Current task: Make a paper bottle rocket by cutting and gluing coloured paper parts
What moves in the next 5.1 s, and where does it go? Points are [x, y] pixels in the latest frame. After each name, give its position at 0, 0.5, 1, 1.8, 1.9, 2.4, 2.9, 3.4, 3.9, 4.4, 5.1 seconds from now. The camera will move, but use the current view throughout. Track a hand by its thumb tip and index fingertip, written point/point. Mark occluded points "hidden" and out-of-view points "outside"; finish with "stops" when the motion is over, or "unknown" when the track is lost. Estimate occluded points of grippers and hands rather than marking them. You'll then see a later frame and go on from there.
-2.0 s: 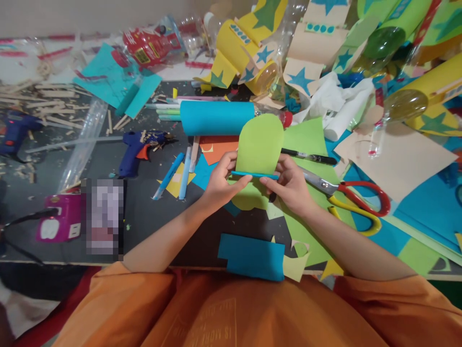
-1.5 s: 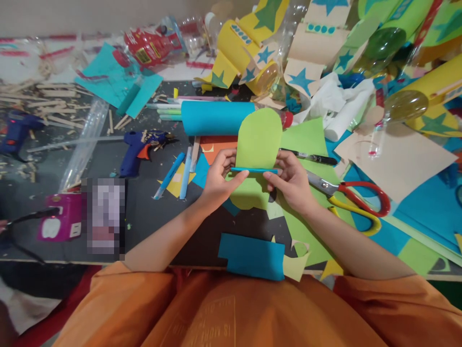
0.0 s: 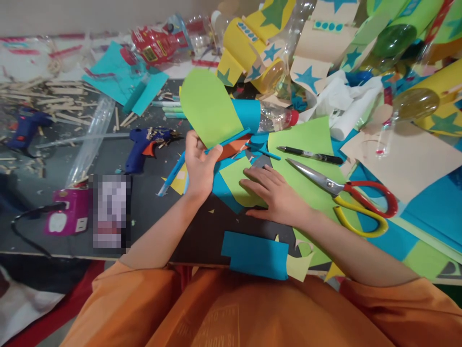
green paper fin with blue edge: [210, 109] [210, 117] [252, 150] [247, 170] stops
rounded green paper fin: [244, 181] [272, 175] [258, 183] [294, 152] [296, 152] [307, 149] [303, 149] [303, 150] [303, 150] [297, 153] [297, 153]
blue hot glue gun with orange trigger: [145, 143] [145, 143] [145, 143] [145, 143] [148, 138] [129, 110] [209, 147] [212, 152] [214, 154] [212, 150] [211, 151]
left hand: [222, 143]/[210, 134] [211, 140]/[202, 140] [249, 164]/[248, 153] [140, 127]/[133, 135] [152, 144]/[126, 154] [149, 139]/[128, 124] [215, 161]/[195, 139] [210, 165]/[200, 149] [206, 165]/[202, 151] stops
right hand: [244, 209]/[238, 188] [278, 173]/[268, 172] [276, 183]/[261, 180] [276, 162]/[281, 195] [277, 162]/[282, 193] [287, 156]/[281, 193] [285, 152]/[282, 190] [283, 155]/[277, 189] [284, 154]/[278, 190] [280, 159]/[278, 193] [279, 159]/[277, 192]

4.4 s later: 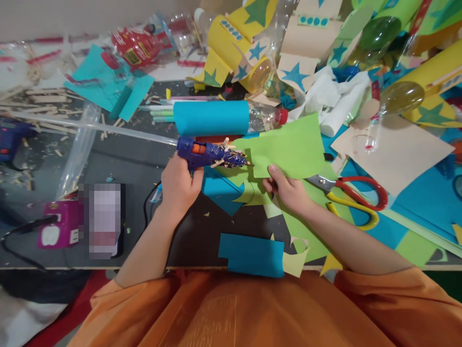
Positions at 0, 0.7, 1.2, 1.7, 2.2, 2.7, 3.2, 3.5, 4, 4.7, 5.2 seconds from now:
green paper fin with blue edge: [235, 173] [235, 173] [235, 173] [235, 173] [235, 173] [235, 173] [235, 173] [235, 173] [235, 173] [235, 173] [246, 184]
rounded green paper fin: [286, 155] [286, 155] [281, 161] [286, 155] [284, 156] [285, 156] [281, 159] [280, 161] [311, 153] [315, 149] [315, 150]
blue hot glue gun with orange trigger: [204, 154] [203, 154] [190, 145] [195, 154] [196, 156] [200, 159] [194, 154] [191, 152] [127, 148] [137, 154] [137, 154]
left hand: [198, 167]/[192, 153] [197, 167]/[192, 153] [198, 160]/[180, 142] [208, 168]/[199, 167] [208, 167]/[199, 174] [210, 168]/[200, 173] [205, 165]/[190, 175] [205, 161]/[196, 166] [151, 154]/[137, 155] [249, 205]/[253, 183] [250, 157]/[256, 155]
right hand: [270, 161]/[271, 194] [269, 161]/[270, 193] [267, 167]/[271, 197] [269, 160]/[268, 193] [268, 163]/[268, 194] [268, 161]/[268, 194] [266, 165]/[268, 196] [265, 167]/[270, 197] [285, 152]/[284, 184] [293, 149]/[286, 178] [295, 149]/[285, 180]

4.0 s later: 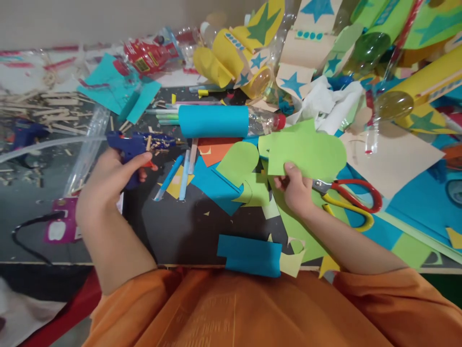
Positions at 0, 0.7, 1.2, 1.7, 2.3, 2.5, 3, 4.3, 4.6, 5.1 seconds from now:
green paper fin with blue edge: [237, 164] [237, 164] [244, 184] [231, 194] stops
rounded green paper fin: [306, 155] [310, 152] [310, 153] [307, 154] [295, 164] [289, 162] [285, 157] [274, 166] stops
narrow blue paper strip: hidden hidden hidden [256, 150] [239, 168] [232, 168] [239, 165] stops
blue hot glue gun with orange trigger: [134, 147] [143, 154] stops
left hand: [156, 154]/[143, 155] [248, 205]/[252, 184] [250, 159]/[256, 157] [256, 146]/[249, 148] [247, 170]/[238, 166] [237, 170]/[231, 168] [242, 165]/[241, 157] [244, 168]/[240, 160] stops
right hand: [282, 154]/[281, 185] [290, 152]/[284, 180] [292, 151]/[283, 181] [289, 152]/[280, 183] [272, 171]/[256, 190] [267, 171]/[255, 173] [264, 166]/[256, 184] [257, 172]/[249, 181] [258, 173]/[248, 180] [258, 173]/[247, 177]

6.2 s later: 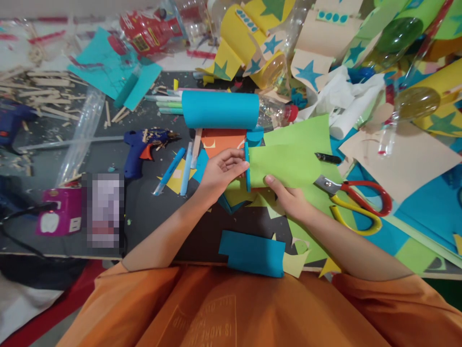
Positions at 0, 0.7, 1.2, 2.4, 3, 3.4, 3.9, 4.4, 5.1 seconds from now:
rounded green paper fin: [282, 167] [276, 163] [256, 178] [254, 194] [253, 194] [255, 198] [257, 196] [256, 197] [260, 185]
narrow blue paper strip: [248, 167] [242, 162] [244, 151] [262, 175] [262, 175] [260, 177] [261, 175] [261, 173] [266, 161]
left hand: [254, 163]/[245, 161] [249, 158]/[237, 164] [243, 157]/[234, 144] [260, 176]/[250, 177] [262, 179]/[246, 169] [263, 179]/[253, 179] [258, 176]/[250, 174] [254, 172]/[249, 172] [242, 158]/[231, 160]
right hand: [266, 179]/[252, 194] [277, 181]/[255, 170] [263, 191]/[262, 187] [263, 178]/[265, 177] [263, 177]/[266, 177] [260, 180]/[263, 182] [261, 178]/[264, 178] [263, 176]/[265, 176] [276, 163]/[282, 167]

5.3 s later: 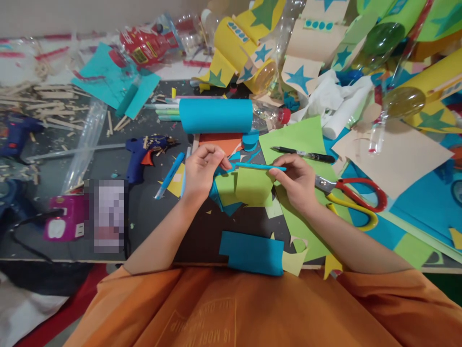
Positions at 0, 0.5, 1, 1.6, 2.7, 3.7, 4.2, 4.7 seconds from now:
rounded green paper fin: [253, 188] [249, 196] [249, 195] [250, 195] [253, 190] [242, 180] [221, 170] [221, 170]
narrow blue paper strip: [260, 167] [251, 176] [248, 173] [251, 174] [255, 168] [246, 160] [240, 165] [240, 165]
notched blue paper rectangle: [252, 254] [252, 254] [252, 254] [252, 254] [252, 254] [252, 254] [250, 254] [239, 192]
pale yellow-green paper scrap: [294, 260] [294, 260] [294, 260] [294, 260] [294, 260] [294, 260] [290, 270] [280, 251]
left hand: [225, 148]/[220, 159] [254, 176]/[252, 178] [250, 175]/[249, 177] [254, 176]/[254, 177] [243, 169]/[240, 172] [225, 154]/[224, 150] [233, 209]/[235, 197] [203, 204]/[211, 181]
right hand: [267, 167]/[273, 170] [261, 177]/[266, 177] [284, 157]/[282, 169] [259, 178]/[260, 177] [263, 170]/[267, 173] [267, 165]/[274, 162] [256, 241]/[259, 233] [258, 188]/[267, 195]

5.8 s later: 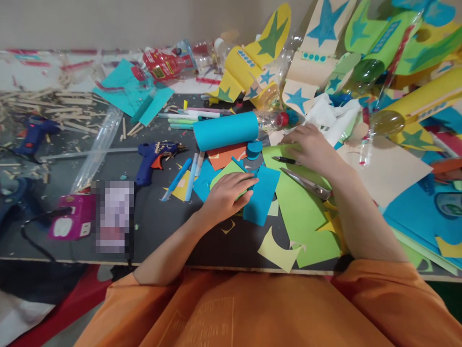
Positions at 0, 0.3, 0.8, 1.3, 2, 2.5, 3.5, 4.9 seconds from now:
large green paper sheet: [305, 200] [306, 174] [315, 145] [205, 83] [244, 222] [253, 225] [257, 227] [263, 225]
black pen: [287, 160] [287, 160] [287, 160] [287, 160] [277, 198] [306, 171] hidden hidden
left hand: [253, 192]/[260, 182] [251, 188]/[257, 179] [284, 133]/[278, 147] [126, 59]/[121, 50] [218, 191]/[209, 171] [230, 193]/[221, 170] [243, 175]/[240, 177] [244, 169]/[236, 176]
right hand: [285, 148]/[280, 149] [319, 116]/[311, 125] [342, 116]/[335, 100] [301, 154]/[287, 160] [284, 213]/[275, 219] [300, 175]/[292, 169] [273, 179]/[271, 179] [256, 175]/[259, 174]

